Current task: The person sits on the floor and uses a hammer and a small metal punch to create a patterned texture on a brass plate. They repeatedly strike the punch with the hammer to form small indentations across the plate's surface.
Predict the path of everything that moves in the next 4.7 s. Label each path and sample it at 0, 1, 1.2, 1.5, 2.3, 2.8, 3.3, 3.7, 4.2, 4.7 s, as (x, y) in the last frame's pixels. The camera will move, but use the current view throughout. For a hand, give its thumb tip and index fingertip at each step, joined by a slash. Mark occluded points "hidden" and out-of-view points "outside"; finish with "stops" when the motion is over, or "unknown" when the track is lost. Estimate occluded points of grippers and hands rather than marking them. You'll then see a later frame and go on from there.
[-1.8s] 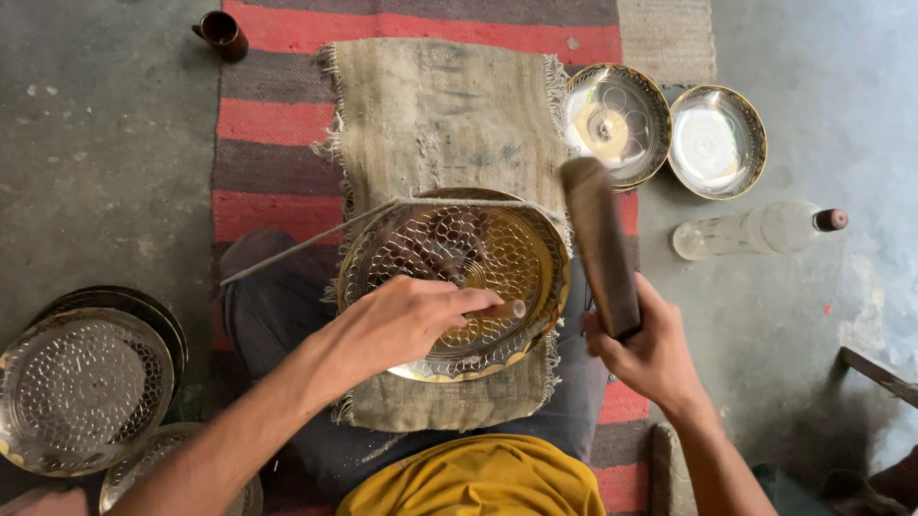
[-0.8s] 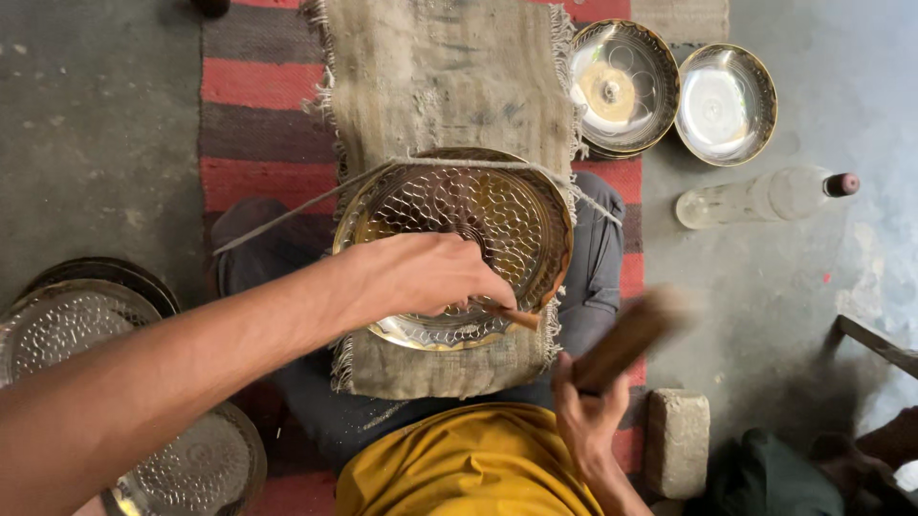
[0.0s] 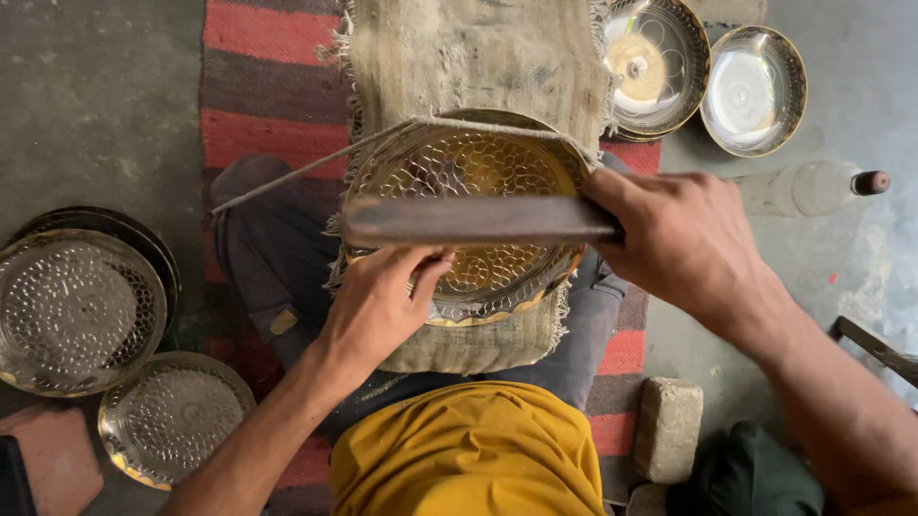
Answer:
dark wooden mallet bar: (485, 221) (573, 245) (592, 273) (610, 320) (629, 225) (551, 254) (512, 220) (615, 159) (619, 276) (590, 325)
small wooden-handled punch: (442, 254) (504, 259) (518, 273) (527, 301) (516, 270) (502, 269) (476, 262) (474, 260) (528, 289) (533, 319)
left hand: (445, 265)/(445, 238) (463, 263)/(486, 251) (456, 263)/(514, 257) (456, 279)/(517, 282) (466, 276)/(507, 255) (467, 276)/(501, 253) (464, 284)/(470, 258) (465, 278)/(469, 248) (470, 288)/(520, 272) (476, 292)/(529, 300)
right hand: (589, 237)/(603, 202) (600, 274)/(630, 260) (590, 297)/(618, 294) (560, 352)/(581, 355) (612, 296)/(632, 287) (593, 286)/(615, 271) (603, 269)/(609, 236) (617, 250)/(629, 214) (586, 328)/(614, 321) (569, 364)/(590, 366)

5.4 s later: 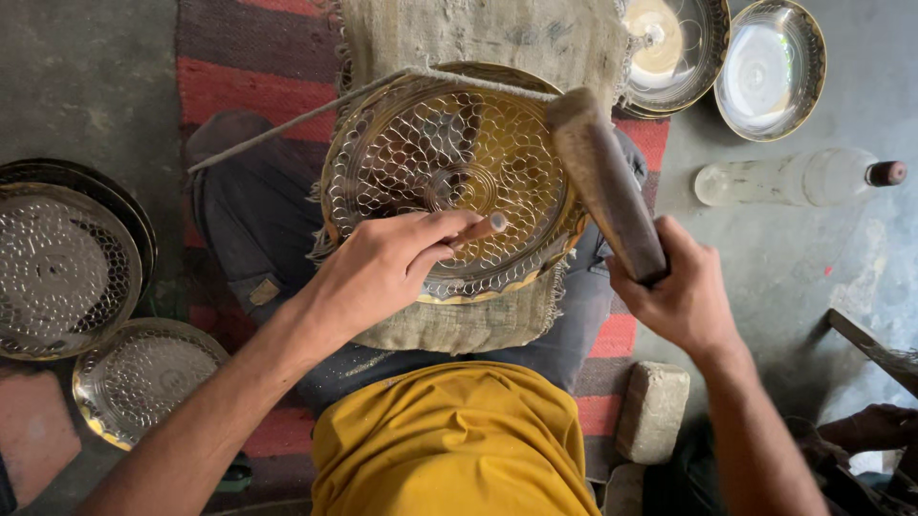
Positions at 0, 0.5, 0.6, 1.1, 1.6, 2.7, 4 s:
dark wooden mallet bar: (608, 186) (567, 193) (570, 192) (513, 194) (512, 165) (415, 159) (613, 196)
small wooden-handled punch: (480, 229) (488, 226) (486, 226) (477, 229) (469, 226) (430, 226) (513, 237)
left hand: (454, 253)/(477, 214) (456, 253)/(483, 212) (451, 255)/(479, 210) (451, 252)/(470, 210) (448, 256)/(462, 213) (440, 249)/(428, 218) (468, 255)/(507, 216)
right hand: (614, 262)/(641, 251) (602, 239)/(629, 218) (600, 249)/(624, 226) (605, 244)/(617, 205) (598, 229)/(610, 182) (571, 208)/(556, 157) (602, 268)/(624, 248)

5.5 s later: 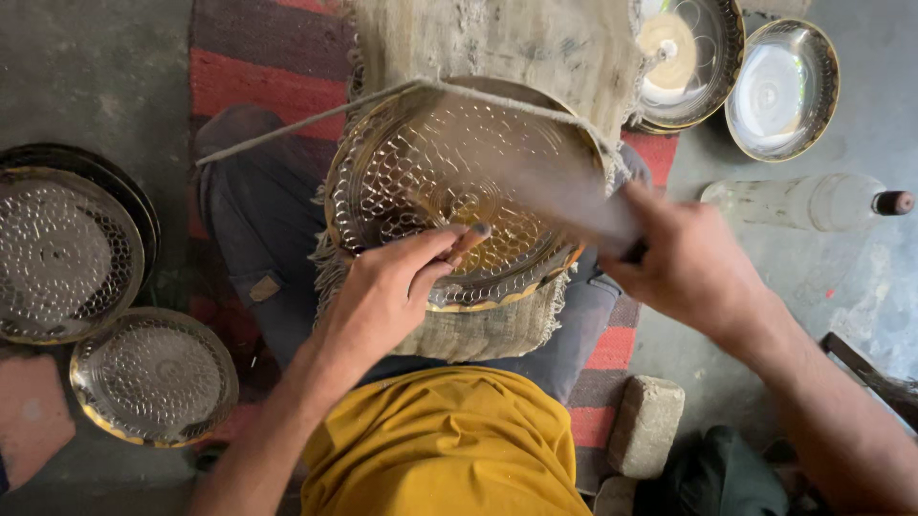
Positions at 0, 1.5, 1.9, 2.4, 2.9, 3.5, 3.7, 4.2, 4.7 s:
dark wooden mallet bar: (542, 186) (467, 178) (541, 203) (642, 331) (656, 216) (508, 101) (475, 136) (436, 169) (432, 195)
small wooden-handled punch: (468, 241) (436, 219) (494, 229) (514, 291) (437, 234) (442, 227) (432, 226) (406, 238) (420, 239)
left hand: (450, 266)/(462, 228) (443, 247)/(436, 209) (458, 251)/(494, 218) (461, 278)/(515, 274) (444, 257)/(444, 216) (440, 258)/(441, 216) (438, 257)/(432, 215) (435, 257)/(405, 224) (438, 248)/(424, 227)
right hand: (606, 246)/(618, 213) (595, 178)/(609, 153) (614, 254)/(644, 229) (560, 336)/(583, 338) (582, 299)/(585, 294) (585, 214)/(605, 178) (575, 199)/(589, 158) (576, 159)/(562, 130) (564, 157)/(564, 140)

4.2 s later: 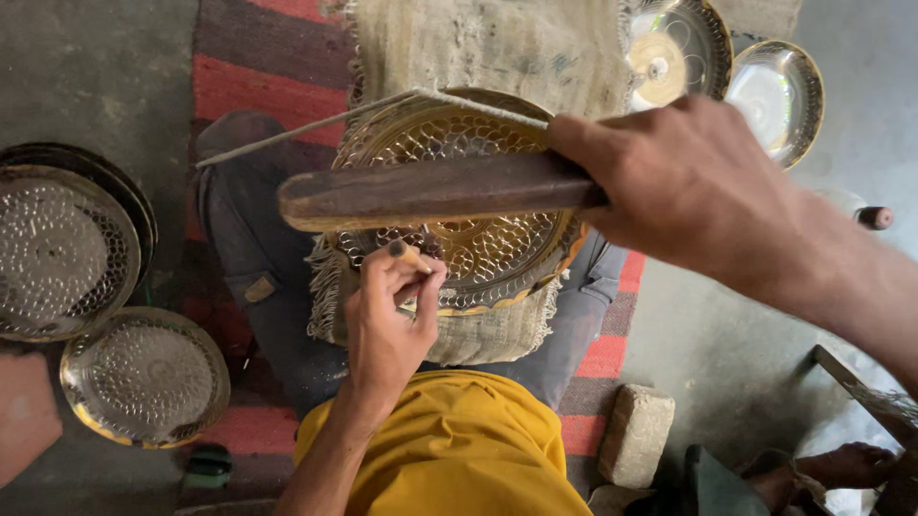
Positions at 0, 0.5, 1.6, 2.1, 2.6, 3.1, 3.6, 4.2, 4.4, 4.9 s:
dark wooden mallet bar: (442, 192) (437, 216) (620, 339) (688, 165) (675, 202) (699, 133) (444, 209) (410, 185) (302, 135) (485, 202)
small wooden-handled punch: (409, 257) (423, 258) (515, 314) (349, 229) (357, 180) (407, 238) (414, 250) (395, 251) (392, 248) (457, 237)
left hand: (437, 276)/(409, 243) (440, 267)/(427, 247) (461, 296)/(515, 302) (396, 194)/(361, 182) (400, 172)/(379, 148) (422, 265)/(408, 225) (425, 264)/(412, 228) (428, 263)/(399, 241) (425, 261)/(389, 230) (442, 265)/(454, 221)
right hand: (580, 186)/(567, 158) (567, 183)/(568, 167) (571, 340)/(592, 347) (571, 247)/(591, 244) (560, 267)/(571, 272) (605, 232)/(620, 217) (571, 187)/(573, 177) (562, 161)/(532, 135) (514, 161)/(488, 107) (576, 230)/(595, 202)

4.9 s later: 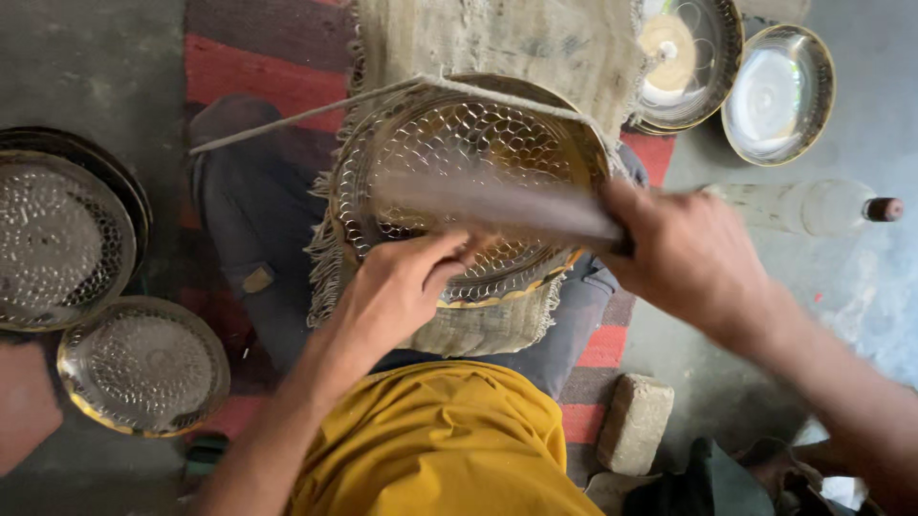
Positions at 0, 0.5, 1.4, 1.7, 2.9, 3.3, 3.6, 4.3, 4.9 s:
dark wooden mallet bar: (502, 208) (639, 311) (517, 103) (422, 164) (500, 174) (628, 253) (579, 315) (635, 384) (600, 359)
small wooden-handled punch: (473, 244) (525, 294) (427, 245) (423, 244) (457, 240) (521, 271) (522, 299) (532, 315) (524, 331)
left hand: (458, 271)/(471, 228) (456, 273)/(524, 274) (441, 273)/(431, 235) (443, 269)/(428, 239) (460, 269)/(460, 233) (469, 275)/(517, 258) (469, 283)/(529, 288) (473, 292)/(536, 305) (474, 300)/(528, 320)
right hand: (595, 239)/(615, 211) (583, 327)/(606, 332) (607, 197)/(641, 175) (570, 197)/(569, 181) (591, 217)/(615, 183) (600, 284)/(634, 280) (571, 338)/(589, 351) (546, 352)/(560, 358) (554, 354)/(574, 360)

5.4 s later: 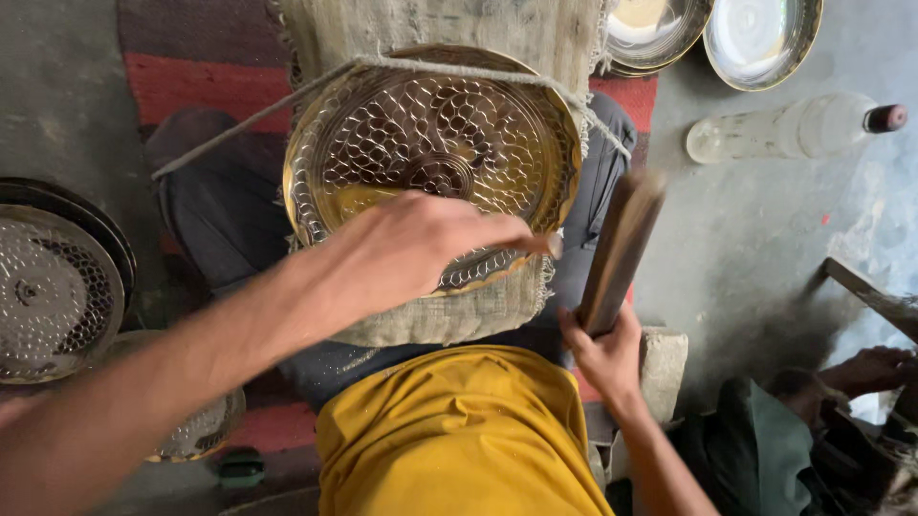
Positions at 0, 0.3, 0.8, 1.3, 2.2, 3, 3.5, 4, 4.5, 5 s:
dark wooden mallet bar: (621, 254) (715, 144) (502, 200) (656, 221) (650, 328) (610, 306) (631, 228) (537, 115) (543, 195) (683, 249)
small wooden-handled punch: (531, 244) (465, 222) (460, 229) (518, 248) (528, 287) (523, 285) (503, 213) (469, 213) (490, 225) (523, 257)
left hand: (463, 238)/(521, 234) (453, 245)/(459, 206) (462, 244)/(466, 209) (468, 254)/(522, 234) (463, 265)/(524, 277) (472, 254)/(521, 272) (463, 228)/(501, 201) (451, 236)/(457, 193) (465, 236)/(501, 205) (460, 251)/(521, 242)
right hand: (561, 308)/(577, 317) (602, 261)/(605, 259) (615, 214)/(643, 182) (602, 275)/(626, 268) (551, 296)/(562, 301) (555, 299)/(573, 306) (579, 296)/(597, 299) (633, 197)/(659, 175) (619, 226)/(636, 204) (585, 277)/(585, 295)

